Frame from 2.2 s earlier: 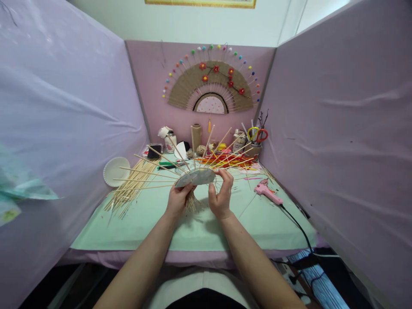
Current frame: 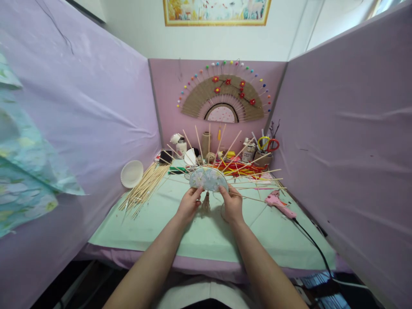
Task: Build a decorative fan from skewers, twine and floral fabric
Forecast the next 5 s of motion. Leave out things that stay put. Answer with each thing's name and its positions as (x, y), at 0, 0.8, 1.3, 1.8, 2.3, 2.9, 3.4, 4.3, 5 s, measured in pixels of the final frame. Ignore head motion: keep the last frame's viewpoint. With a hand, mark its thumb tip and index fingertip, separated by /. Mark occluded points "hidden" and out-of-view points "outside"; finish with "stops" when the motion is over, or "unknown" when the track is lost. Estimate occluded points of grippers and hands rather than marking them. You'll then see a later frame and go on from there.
floral fabric fan with skewer ribs: (208, 179) (214, 176) (208, 178) (209, 178) (208, 177) (201, 178) (208, 182) (224, 193) (224, 193)
pink hot glue gun: (277, 203) (277, 203) (277, 203) (277, 203) (277, 203) (278, 200) (288, 195) (260, 202) (254, 204)
piece of jute twine: (223, 215) hidden hidden hidden (235, 215) (228, 211) (231, 215) (225, 209) hidden
left hand: (203, 186)/(202, 189) (221, 181)/(226, 186) (215, 181)/(215, 185) (215, 181)/(217, 189) (214, 182)/(215, 186) (210, 181)/(207, 184) (215, 188)/(213, 189) (252, 222)/(252, 231) (247, 220)/(242, 213)
right hand: (220, 186)/(217, 181) (223, 185)/(222, 182) (222, 194)/(230, 188) (221, 206)/(216, 204) (247, 207)/(242, 206) (277, 202)/(283, 201) (284, 205)/(291, 195) (256, 211)/(261, 201) (251, 212)/(256, 203)

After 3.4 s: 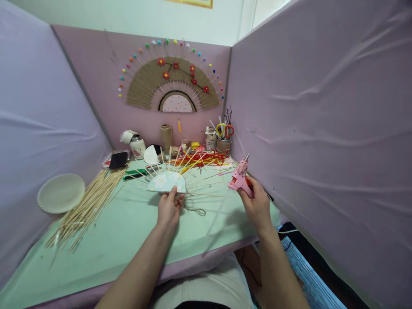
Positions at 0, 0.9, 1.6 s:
floral fabric fan with skewer ribs: (167, 182) (179, 193) (179, 193)
pink hot glue gun: (241, 179) (217, 192) (214, 194)
piece of jute twine: (195, 210) (182, 210) hidden
left hand: (177, 187)/(175, 189) (208, 216)/(211, 224) (204, 215)/(201, 208)
right hand: (239, 188)/(244, 177) (216, 201)/(220, 190) (213, 202)/(216, 192)

